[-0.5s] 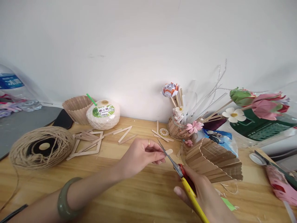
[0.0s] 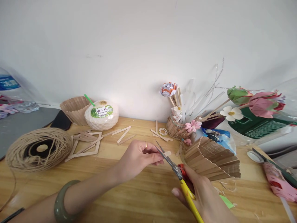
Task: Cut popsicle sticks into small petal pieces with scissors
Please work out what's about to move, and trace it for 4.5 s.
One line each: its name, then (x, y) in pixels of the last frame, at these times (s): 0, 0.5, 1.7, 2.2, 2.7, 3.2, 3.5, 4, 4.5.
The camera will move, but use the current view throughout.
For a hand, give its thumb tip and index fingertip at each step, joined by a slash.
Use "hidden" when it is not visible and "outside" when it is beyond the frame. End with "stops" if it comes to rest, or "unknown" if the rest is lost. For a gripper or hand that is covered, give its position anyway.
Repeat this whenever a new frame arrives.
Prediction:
scissors with red and yellow handles: (179, 174) (178, 174) (180, 178) (173, 176) (171, 175) (168, 190) (166, 195) (166, 198) (187, 162)
wooden popsicle stick: (165, 155) (164, 154) (164, 160) hidden hidden hidden hidden hidden (150, 141)
left hand: (166, 156)/(166, 159) (165, 157)/(164, 160) (164, 163)/(163, 163) (144, 132)/(144, 128) (158, 167)/(162, 170) (156, 152)/(157, 151) (156, 151)/(157, 151) (143, 142)/(149, 145) (153, 142)/(155, 138)
right hand: (171, 185)/(180, 186) (169, 186)/(180, 189) (172, 191)/(179, 192) (177, 186)/(181, 182) (175, 186)/(179, 182) (176, 205)/(175, 189) (175, 217)/(172, 193) outside/(172, 197) (189, 175)/(184, 185)

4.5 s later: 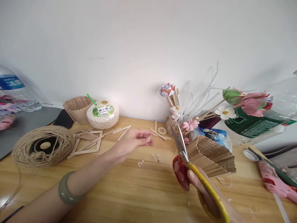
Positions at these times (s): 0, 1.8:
wooden popsicle stick: (149, 139) (173, 175)
left hand: (152, 140)/(154, 136) (172, 179)/(170, 177)

